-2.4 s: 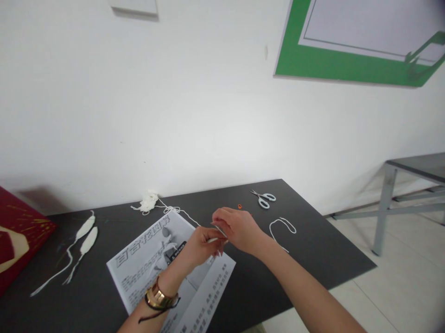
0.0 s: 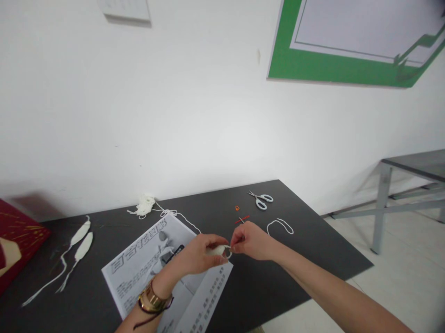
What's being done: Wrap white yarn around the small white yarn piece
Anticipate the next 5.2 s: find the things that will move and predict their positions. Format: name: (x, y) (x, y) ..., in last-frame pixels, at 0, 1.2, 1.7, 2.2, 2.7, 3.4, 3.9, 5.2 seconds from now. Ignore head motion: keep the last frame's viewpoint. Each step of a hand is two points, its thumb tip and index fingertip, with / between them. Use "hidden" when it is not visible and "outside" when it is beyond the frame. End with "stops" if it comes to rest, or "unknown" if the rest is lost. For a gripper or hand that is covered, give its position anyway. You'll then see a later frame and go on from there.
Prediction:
small white crocheted yarn piece with tail: (217, 251) (215, 226) (213, 230) (210, 229) (209, 237) (211, 251) (210, 243) (199, 240)
left hand: (227, 258)/(230, 250) (225, 233)/(225, 236) (221, 236)/(218, 241) (220, 235)/(219, 237) (217, 229)/(220, 237) (221, 243)/(225, 235) (212, 228)/(216, 232) (207, 243)/(209, 236)
right hand: (235, 249)/(234, 251) (237, 241)/(232, 248) (222, 252)/(222, 251) (222, 251)/(218, 257) (214, 254)/(217, 261) (205, 264)/(207, 270) (206, 250)/(201, 263) (195, 260)/(198, 275)

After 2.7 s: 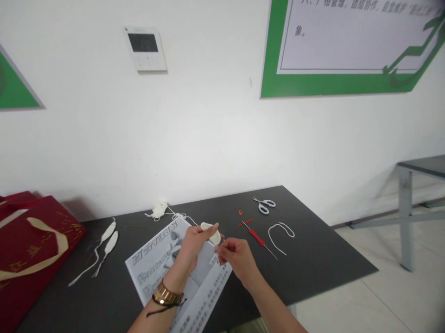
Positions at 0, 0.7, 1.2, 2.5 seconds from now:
small white crocheted yarn piece with tail: (211, 233) (212, 243) (212, 238) (203, 235)
left hand: (218, 226)/(221, 234) (220, 236)/(225, 231) (213, 225)/(217, 229) (209, 237)/(212, 233)
right hand: (215, 247)/(218, 254) (207, 253)/(209, 260) (208, 242)/(204, 255) (199, 251)/(202, 265)

